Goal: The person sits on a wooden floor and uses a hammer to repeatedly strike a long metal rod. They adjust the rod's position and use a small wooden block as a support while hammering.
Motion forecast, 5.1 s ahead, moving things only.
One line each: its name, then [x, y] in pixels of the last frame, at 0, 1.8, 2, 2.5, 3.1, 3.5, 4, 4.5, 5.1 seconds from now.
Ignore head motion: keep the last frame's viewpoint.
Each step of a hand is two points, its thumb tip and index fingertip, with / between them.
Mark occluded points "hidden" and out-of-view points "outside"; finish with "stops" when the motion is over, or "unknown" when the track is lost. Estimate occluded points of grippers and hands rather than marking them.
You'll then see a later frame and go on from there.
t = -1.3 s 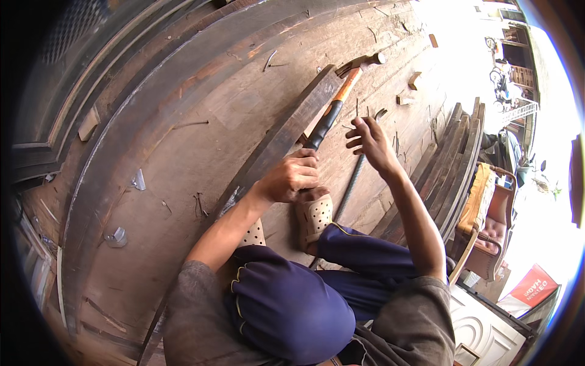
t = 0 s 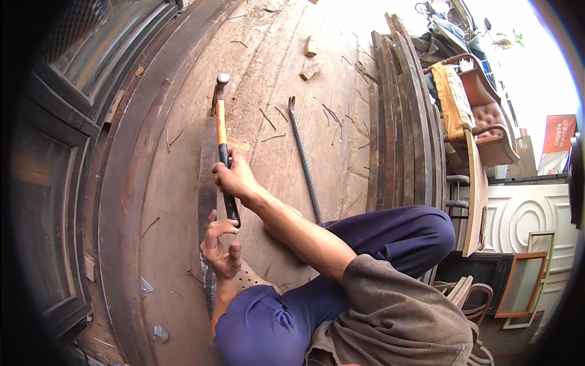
claw hammer with orange and black handle: [222, 142] [273, 120] [276, 84] [279, 90] [297, 88] [291, 101] [288, 108] [294, 110] [301, 168]
long dark wooden beam: [208, 215] [216, 260] [219, 262] [218, 262] [218, 263] [217, 264] [216, 267] [215, 266] [218, 259]
left hand: [237, 245]/[231, 231] [230, 248]/[202, 238] [234, 249]/[205, 239] [231, 247]/[203, 237] [231, 249]/[203, 239] [230, 250]/[202, 241] stops
right hand: [216, 163]/[220, 160] [288, 122]/[287, 117] [283, 98]/[287, 95] [281, 103]/[285, 99] [293, 102]/[299, 100] [292, 111]/[296, 109] [296, 116]/[298, 112] [301, 121]/[306, 117] [294, 169]/[290, 168]

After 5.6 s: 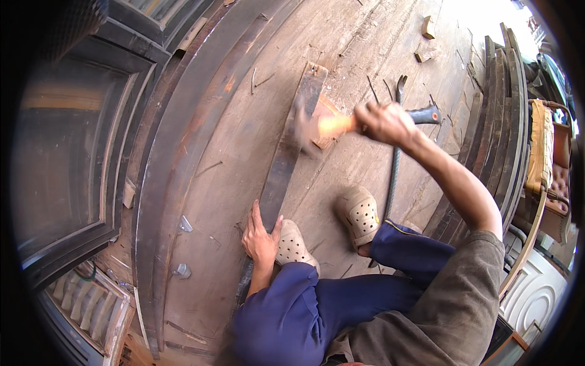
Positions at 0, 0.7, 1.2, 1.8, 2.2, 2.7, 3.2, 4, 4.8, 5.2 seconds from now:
claw hammer with orange and black handle: [358, 123] [357, 133] [360, 99] [406, 79] [390, 101] [388, 113] [364, 123] [460, 56] [361, 109] [435, 90]
left hand: [282, 217]/[255, 201] [284, 214]/[258, 197] [287, 211]/[261, 194] [285, 212]/[259, 195] [288, 211]/[261, 194] [287, 210]/[260, 193] [286, 208]/[258, 190] [290, 210]/[261, 192] [291, 210]/[264, 192] [285, 211]/[257, 195]
right hand: [348, 133]/[362, 123] [357, 132]/[373, 121] [357, 105]/[374, 104] [401, 73]/[399, 79] [392, 92]/[392, 100] [387, 102]/[392, 109] [366, 109]/[374, 110] [453, 41]/[448, 51] [357, 103]/[366, 103] [438, 69]/[426, 76]

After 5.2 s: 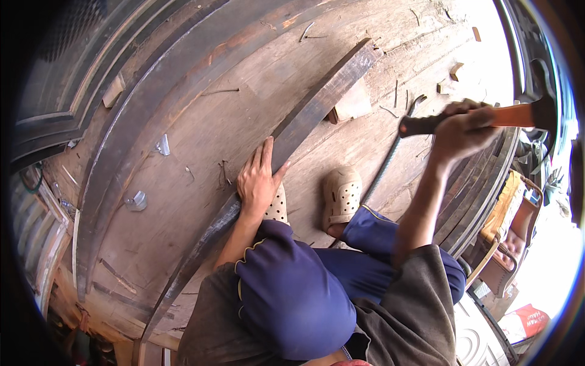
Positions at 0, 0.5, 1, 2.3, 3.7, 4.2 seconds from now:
claw hammer with orange and black handle: [489, 117] [491, 114] [492, 108] [378, 146] [369, 136] [369, 136]
long dark wooden beam: [261, 169] [261, 168] [262, 168] [254, 171] [264, 197] [242, 185]
left hand: [290, 163]/[269, 136] [290, 161]/[269, 134] [289, 163]/[270, 136] [215, 156]/[210, 136] [212, 250]/[201, 247] [222, 262]/[200, 258]
right hand: [486, 106]/[475, 106] [496, 103]/[479, 98] [488, 90]/[475, 90] [380, 132]/[394, 128] [246, 188]/[276, 172] [257, 198]/[247, 156]

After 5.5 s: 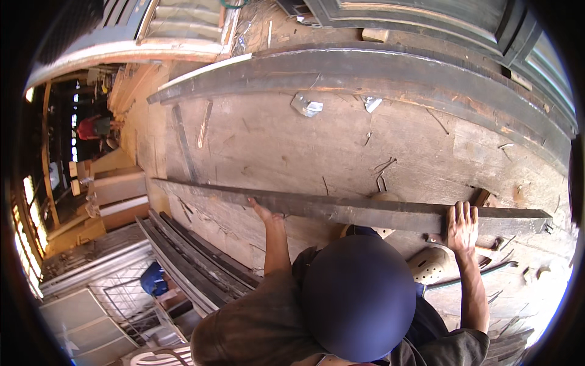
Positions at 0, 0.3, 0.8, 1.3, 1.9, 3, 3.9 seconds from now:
long dark wooden beam: [352, 212] [321, 196] [396, 201] [389, 179] [432, 192] stops
ribbed steel crowbar: [448, 284] [448, 284] [448, 284] [448, 284] [448, 284] [448, 280] [521, 286]
left hand: [248, 197]/[261, 190] [232, 179]/[248, 177] [242, 179]/[249, 175] [281, 173]/[274, 168] [412, 194]/[410, 151] [443, 202]/[446, 171] [431, 295]/[455, 265]
right hand: [430, 237]/[454, 207] [436, 226]/[465, 199] [441, 209]/[442, 186] [487, 266]/[485, 275] [469, 255]/[480, 261] [433, 281]/[433, 289] unknown

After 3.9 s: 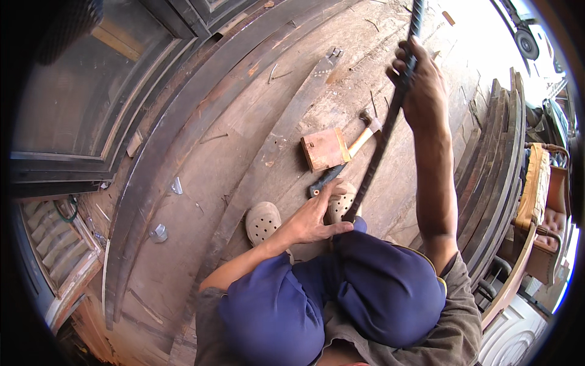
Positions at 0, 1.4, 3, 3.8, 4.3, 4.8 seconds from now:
long dark wooden beam: [251, 183] [251, 183] [251, 183] [234, 217] [234, 216] [232, 220]
ribbed steel crowbar: [395, 110] [253, 158] [273, 151] [292, 159] [293, 156] [292, 164]
left hand: [351, 225]/[338, 183] outside/[165, 363] [203, 243]/[204, 233] [222, 256]/[215, 243] [231, 254]/[217, 242] [228, 253]/[217, 244]
right hand: [413, 41]/[399, 45] [302, 85]/[291, 95] [219, 198]/[222, 171] [242, 210]/[244, 195] stops

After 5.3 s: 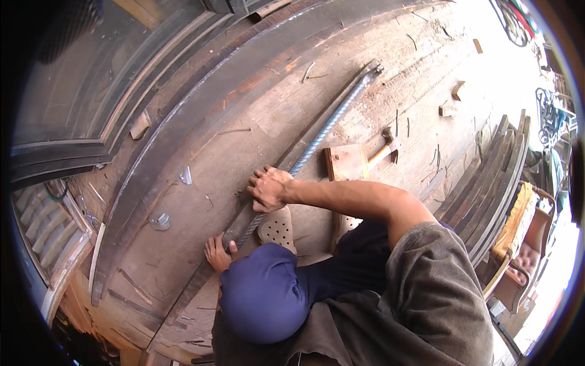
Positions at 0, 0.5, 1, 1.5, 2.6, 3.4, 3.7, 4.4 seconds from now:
long dark wooden beam: [251, 210] [238, 223] [237, 226] [252, 207] [305, 172] stops
ribbed steel crowbar: [304, 157] [289, 184] [278, 198] [306, 151] [308, 141] [320, 129] [328, 119] [338, 120]
small pale wooden wedge: [448, 111] [448, 111] [448, 111] [448, 111] [446, 105] [364, 102] [365, 96] [369, 92]
left hand: [232, 240]/[221, 233] [198, 259]/[213, 241] [202, 259]/[223, 247] [210, 252]/[211, 247] [263, 242]/[245, 251] [281, 285]/[245, 269] [282, 281]/[239, 259] [310, 291]/[270, 255]
right hand: [257, 207]/[259, 189] [249, 205]/[263, 184] [258, 198]/[267, 182] [263, 188]/[265, 167] [445, 113]/[451, 110] [360, 117]/[367, 111] [362, 105]/[374, 93] [358, 97]/[374, 93]

